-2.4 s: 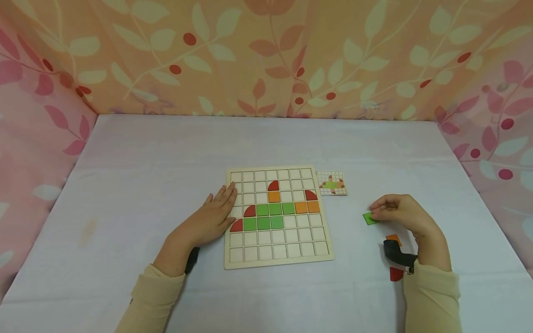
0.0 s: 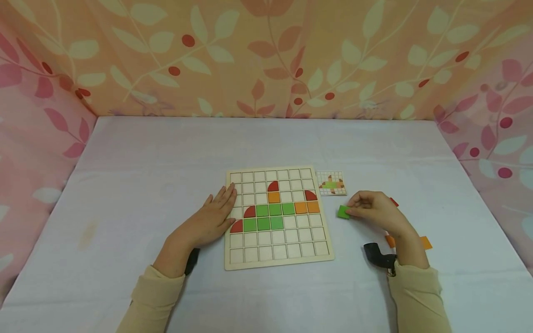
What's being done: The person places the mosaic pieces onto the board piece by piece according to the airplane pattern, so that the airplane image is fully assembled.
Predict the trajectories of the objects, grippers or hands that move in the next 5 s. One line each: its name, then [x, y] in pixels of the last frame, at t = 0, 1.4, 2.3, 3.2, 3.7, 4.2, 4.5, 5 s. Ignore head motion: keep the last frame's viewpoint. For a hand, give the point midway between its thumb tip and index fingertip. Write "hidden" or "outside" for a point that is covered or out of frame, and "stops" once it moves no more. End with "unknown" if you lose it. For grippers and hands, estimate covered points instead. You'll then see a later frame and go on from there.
green square tile: [344, 213] [305, 223] [291, 222] stops
right hand: [347, 211] [307, 223] [294, 220] [296, 221] [331, 225] [374, 250] [389, 276] [397, 242]

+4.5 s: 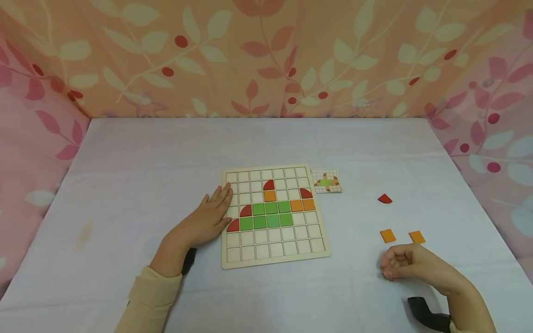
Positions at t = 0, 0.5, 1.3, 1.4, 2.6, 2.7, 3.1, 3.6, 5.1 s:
orange square tile: [387, 236] [386, 235] [385, 234] [385, 234] [345, 225] [340, 224] [321, 220] [308, 218] [299, 219]
right hand: [384, 270] [391, 238] [386, 236] [386, 236] [348, 223] [345, 223] [324, 219] [312, 216] [304, 217]

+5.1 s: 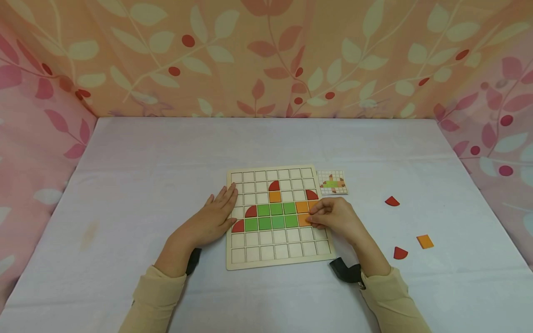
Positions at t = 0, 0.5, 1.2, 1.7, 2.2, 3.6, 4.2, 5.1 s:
red quarter-circle tile: [392, 201] [392, 201] [392, 201] [392, 201] hidden [376, 199] [358, 198] [320, 214]
right hand: [309, 218] [313, 218] [363, 204] [390, 203] unknown

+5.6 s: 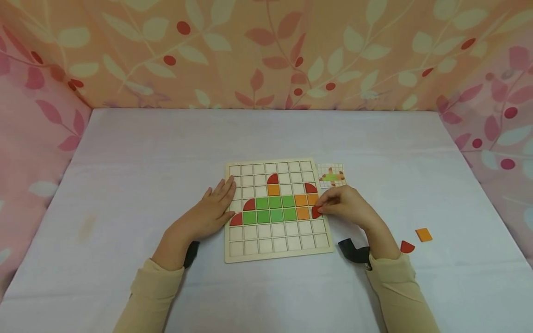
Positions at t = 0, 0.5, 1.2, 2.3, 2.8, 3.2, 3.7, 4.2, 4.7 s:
orange square tile: [424, 235] [424, 235] [424, 235] hidden hidden [423, 234] [417, 231] [407, 230] [392, 227]
right hand: [318, 210] [316, 211] [317, 209] [360, 217] [415, 233] [428, 237] [417, 233] [409, 232] [395, 228]

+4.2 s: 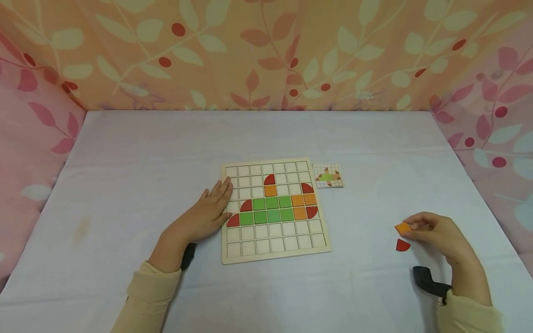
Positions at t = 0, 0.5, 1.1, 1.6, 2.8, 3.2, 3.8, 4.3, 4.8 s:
orange square tile: [403, 228] [388, 226] [360, 223] [328, 222] [280, 229] stops
right hand: [405, 230] [391, 227] [364, 224] [331, 222] [283, 228] [281, 229] [292, 226] [322, 224] [370, 230]

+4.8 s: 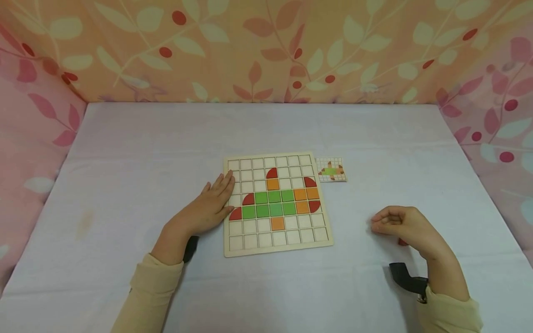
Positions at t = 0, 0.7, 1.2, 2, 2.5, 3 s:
red quarter-circle tile: [403, 242] [403, 242] [392, 236] [361, 227] [347, 223] [325, 224]
right hand: [373, 225] [411, 239] [393, 237] [365, 229] [351, 223] [330, 225]

